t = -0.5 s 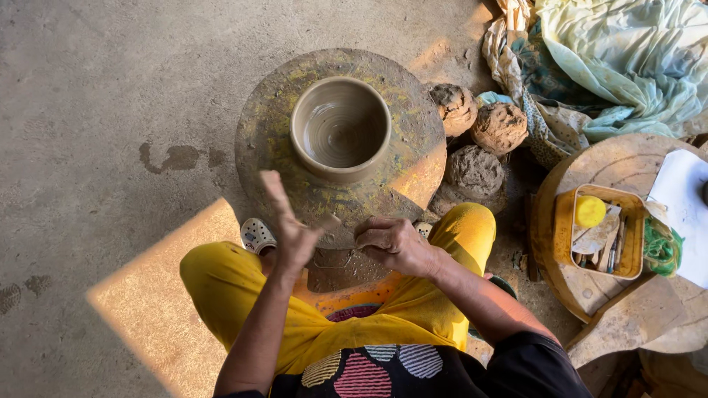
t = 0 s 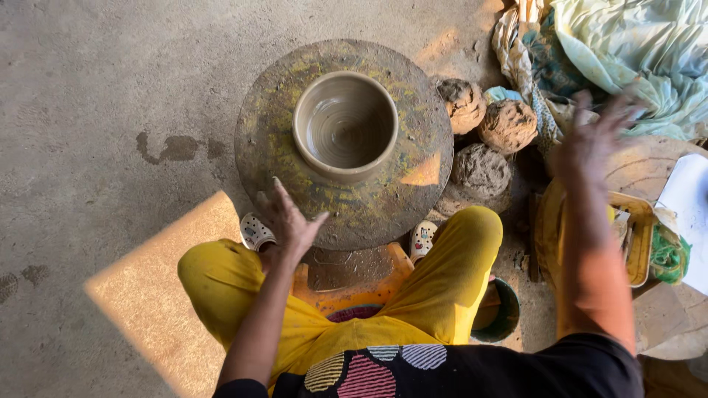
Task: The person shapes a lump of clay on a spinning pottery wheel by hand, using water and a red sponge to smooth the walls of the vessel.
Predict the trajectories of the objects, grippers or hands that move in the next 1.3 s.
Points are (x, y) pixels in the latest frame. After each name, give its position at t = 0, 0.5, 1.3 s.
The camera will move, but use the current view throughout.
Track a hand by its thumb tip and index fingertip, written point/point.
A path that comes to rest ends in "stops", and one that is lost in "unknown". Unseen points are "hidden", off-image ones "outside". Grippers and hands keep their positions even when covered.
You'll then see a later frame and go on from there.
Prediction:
left hand: (326, 214)/(274, 179) (358, 193)/(296, 171) (358, 191)/(297, 171)
right hand: (567, 137)/(562, 118) (369, 190)/(392, 138) (364, 183)/(390, 139)

